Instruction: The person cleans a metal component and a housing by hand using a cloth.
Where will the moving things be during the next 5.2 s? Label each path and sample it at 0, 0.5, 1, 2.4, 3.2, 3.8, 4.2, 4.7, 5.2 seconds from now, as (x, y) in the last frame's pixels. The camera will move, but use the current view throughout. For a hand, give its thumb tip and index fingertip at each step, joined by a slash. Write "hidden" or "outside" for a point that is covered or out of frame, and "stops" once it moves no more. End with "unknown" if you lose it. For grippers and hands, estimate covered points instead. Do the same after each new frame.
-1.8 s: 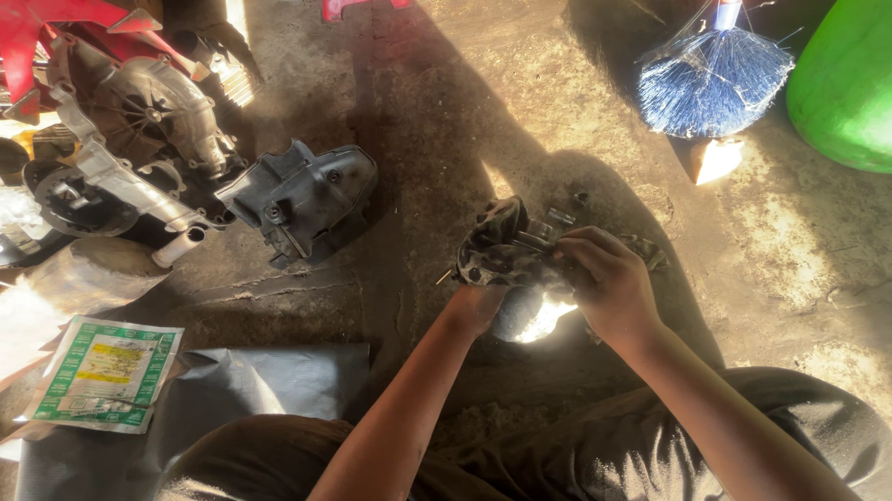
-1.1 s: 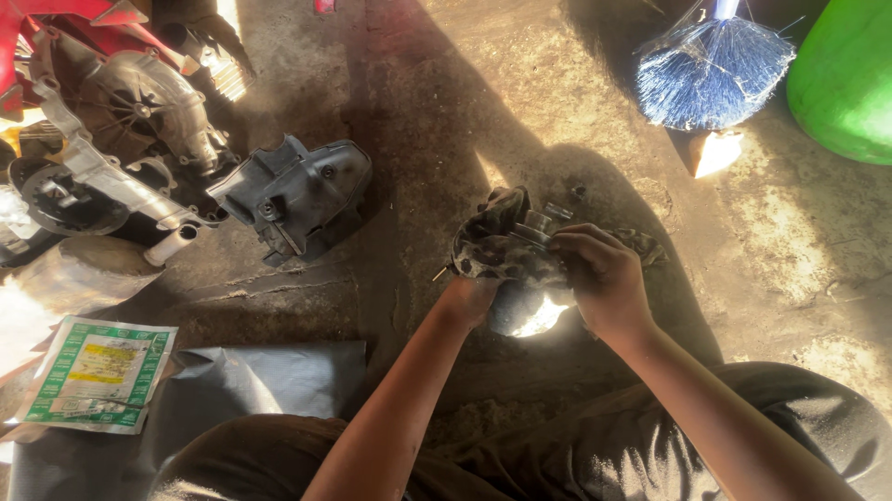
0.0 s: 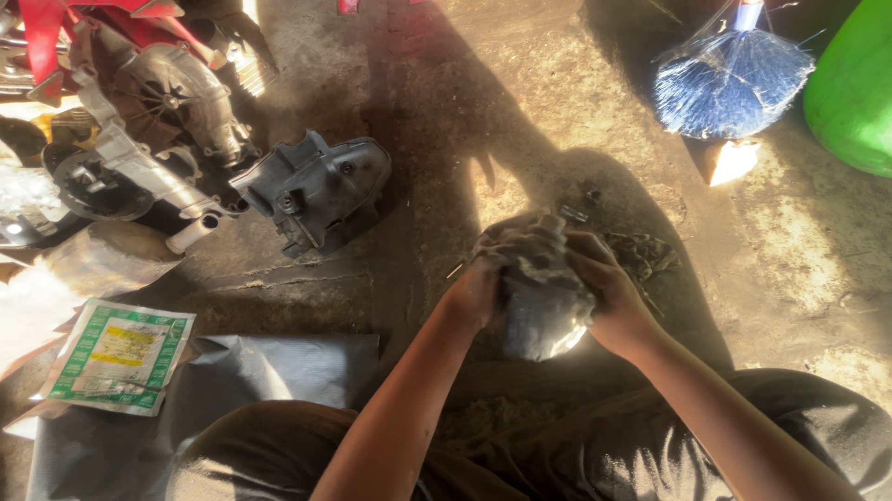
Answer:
patterned cleaning cloth: (532, 276) (523, 251) (503, 237) (545, 257) (515, 235) (550, 272) (517, 250) (525, 250) (539, 256)
round metal component with hollow shaft: (544, 234) (546, 219) (520, 200) (589, 235) (603, 241) (581, 248) (550, 225) (549, 214) (577, 233)
left hand: (520, 246)/(541, 244) (546, 240)/(549, 236) (542, 225)/(539, 219) (586, 285)/(591, 273) (530, 241)/(543, 237) (581, 279)/(583, 275) (566, 251)/(561, 236) (570, 256)/(558, 231) (592, 279)/(584, 244)
right hand: (544, 289)/(534, 252) (616, 224)/(603, 226) (550, 261)/(557, 255) (576, 251)/(577, 222) (617, 219)/(605, 231) (589, 234)/(576, 240) (580, 250)/(571, 214) (590, 241)/(587, 231) (601, 234)/(607, 225)

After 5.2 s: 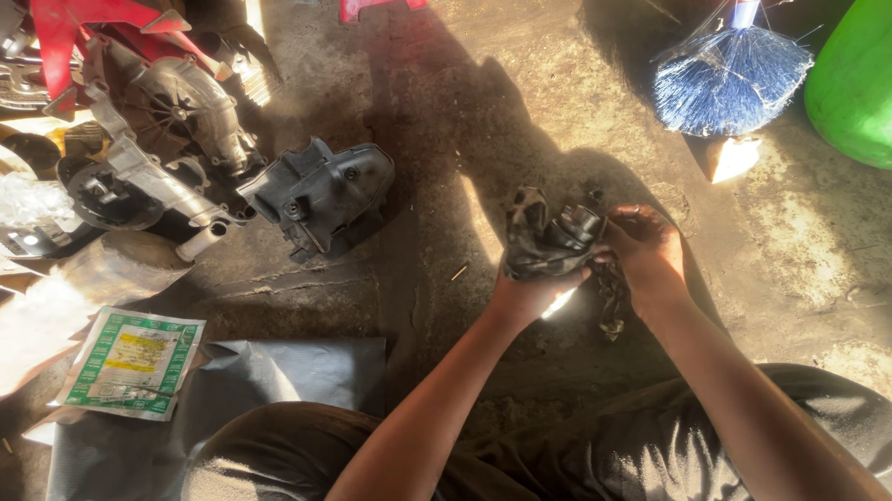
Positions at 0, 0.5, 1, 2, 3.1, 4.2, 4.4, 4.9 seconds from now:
patterned cleaning cloth: (538, 250) (553, 258) (543, 246) (534, 244) (536, 240) (505, 234) (512, 233) (516, 238)
round metal component with hollow shaft: (574, 227) (576, 244) (566, 267) (553, 262) (564, 255) (522, 218) (529, 217) (534, 221)
left hand: (590, 271)/(581, 237) (576, 299)/(579, 262) (532, 308)/(546, 281) (521, 295)/(525, 275) (532, 284)/(539, 238) (534, 242)/(513, 215) (535, 245)/(522, 216) (527, 256)/(520, 232)
right hand: (599, 227)/(604, 218) (608, 226)/(599, 214) (586, 254)/(574, 246) (574, 237)/(557, 243) (589, 221)/(562, 234) (537, 287)/(540, 244) (541, 281)/(544, 239) (552, 281)/(550, 241)

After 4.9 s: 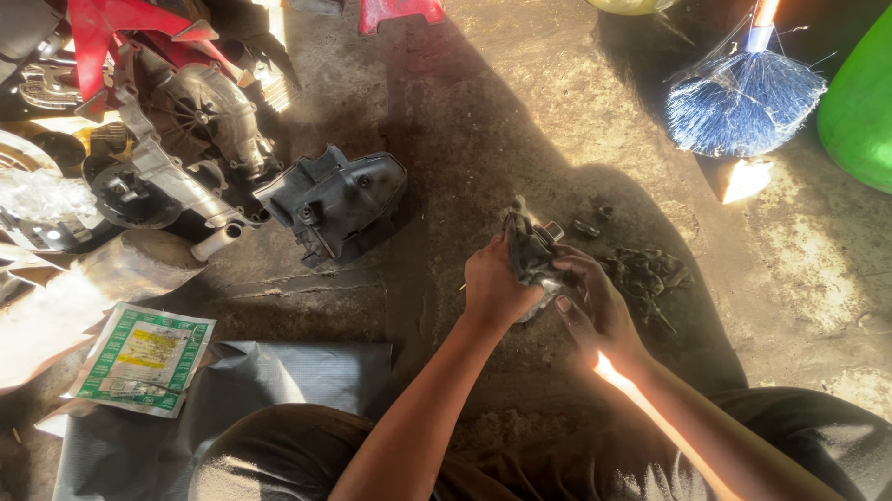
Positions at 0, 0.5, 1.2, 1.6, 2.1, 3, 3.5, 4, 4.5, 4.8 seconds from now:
patterned cleaning cloth: (527, 256) (536, 261) (542, 271) (542, 277) (538, 287) (544, 288) (555, 285) (563, 278) (565, 288) (560, 282)
round metal component with hollow shaft: (545, 241) (556, 260) (559, 278) (560, 279) (575, 271) (590, 264) (584, 270) (593, 266) (593, 274) (593, 276)
left hand: (537, 275)/(531, 250) (551, 292)/(553, 260) (561, 295)/(563, 286) (565, 302)/(554, 304) (544, 286)/(546, 277) (522, 286)/(520, 297) (537, 299)/(536, 279) (564, 307)/(555, 288) (550, 308)/(544, 291) (546, 296)/(544, 289)
right hand: (560, 301)/(559, 261) (559, 305)/(564, 277) (550, 303)/(560, 261) (556, 299)/(565, 253) (552, 273)/(565, 248) (584, 258)/(582, 252) (579, 266)/(593, 271) (591, 264)/(598, 267) (593, 273)/(601, 273) (586, 275)/(597, 277)

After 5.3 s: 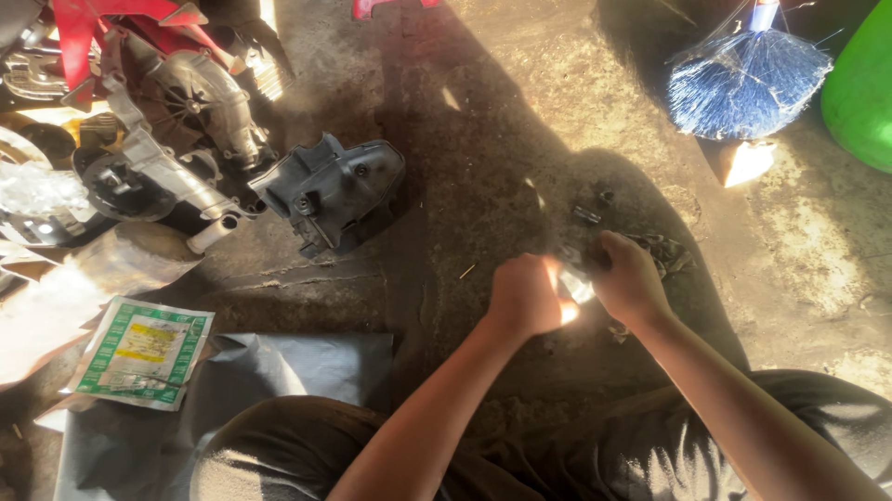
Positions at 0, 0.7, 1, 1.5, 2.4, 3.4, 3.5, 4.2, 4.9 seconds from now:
patterned cleaning cloth: (571, 276) (564, 271) (575, 277) (572, 274) (579, 267) (558, 253) (562, 253) (570, 252) (557, 242)
round metal component with hollow shaft: (594, 259) (591, 259) (596, 257) (597, 255) (602, 247) (565, 216) (575, 218) (593, 249) (579, 243)
left hand: (564, 298)/(552, 289) (562, 288)/(547, 283) (585, 303)/(560, 292) (578, 292)/(561, 283) (571, 283)/(567, 254) (563, 263)/(564, 200) (566, 270)/(572, 204) (588, 269)/(585, 219) (553, 253)/(556, 212)
right hand: (588, 259)/(600, 263) (585, 257)/(596, 266) (591, 258)/(598, 263) (589, 254)/(602, 261) (587, 247)/(603, 254) (606, 246)/(609, 242) (609, 240)/(611, 233) (597, 258)/(584, 237) (599, 253)/(601, 255)

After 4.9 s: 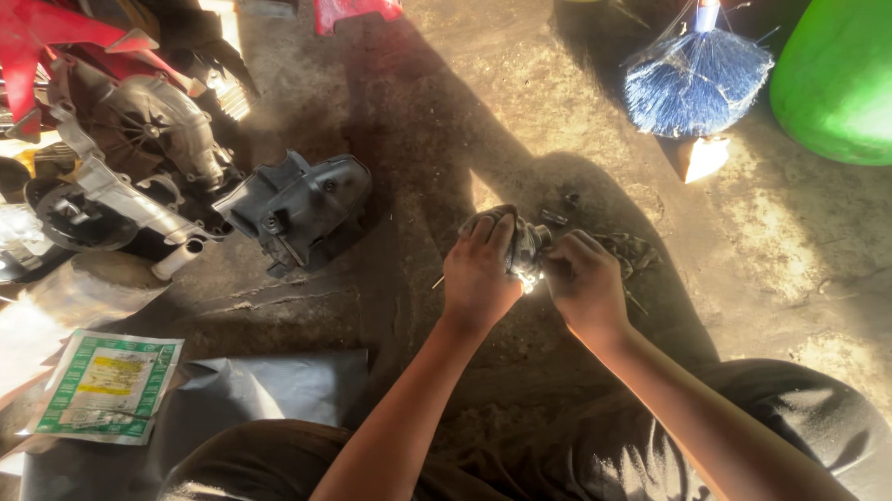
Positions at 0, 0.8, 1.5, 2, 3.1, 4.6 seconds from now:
patterned cleaning cloth: (513, 248) (514, 254) (528, 272) (522, 265) (510, 280) (521, 271)
round metal component with hollow shaft: (534, 248) (534, 251) (544, 266) (537, 260) (515, 238) (547, 258)
left hand: (511, 259)/(510, 218) (516, 270)/(518, 222) (517, 283)/(529, 241) (515, 284)/(524, 240) (511, 277)/(505, 233) (543, 299)/(536, 237)
right hand: (553, 257)/(555, 259) (551, 258)/(553, 259) (558, 271)/(561, 268) (554, 265)/(555, 263) (537, 273)/(539, 273) (554, 282)/(558, 255)

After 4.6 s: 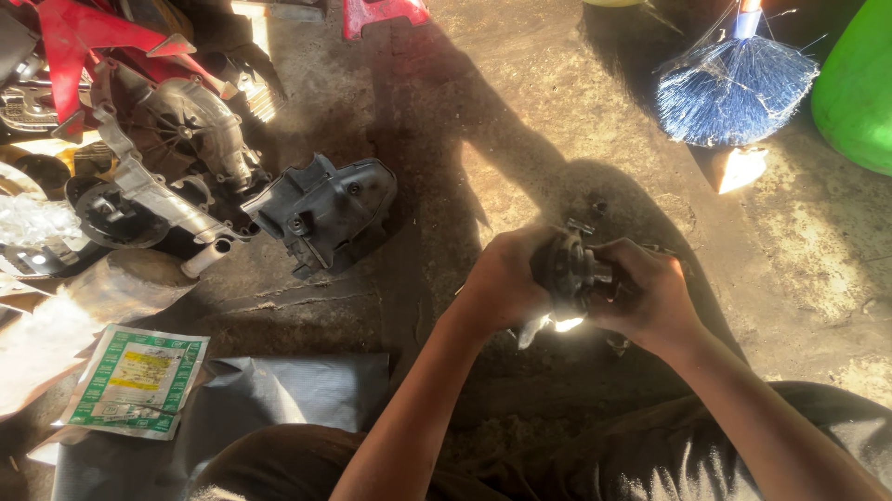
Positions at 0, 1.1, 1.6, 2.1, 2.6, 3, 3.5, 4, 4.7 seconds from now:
patterned cleaning cloth: (555, 281) (553, 265) (559, 270) (552, 289) (527, 289) (545, 265) (495, 228) (525, 238) (535, 243)
round metal component with hollow shaft: (581, 269) (582, 229) (579, 242) (579, 252) (560, 261) (564, 254) (512, 193) (509, 183) (525, 210)
left hand: (577, 310)/(571, 247) (575, 271)/(560, 208) (562, 271)/(572, 221) (528, 284)/(571, 243) (523, 285)/(546, 257) (551, 261)/(562, 227) (502, 230)/(504, 176) (521, 227)/(495, 181) (525, 232)/(519, 213)
right hand: (587, 293)/(593, 265) (632, 260)/(622, 242) (626, 263)/(606, 246) (606, 274)/(593, 257) (572, 279)/(546, 258) (577, 275)/(554, 257) (615, 238)/(597, 208) (566, 262)/(567, 251) (604, 231)/(593, 241)

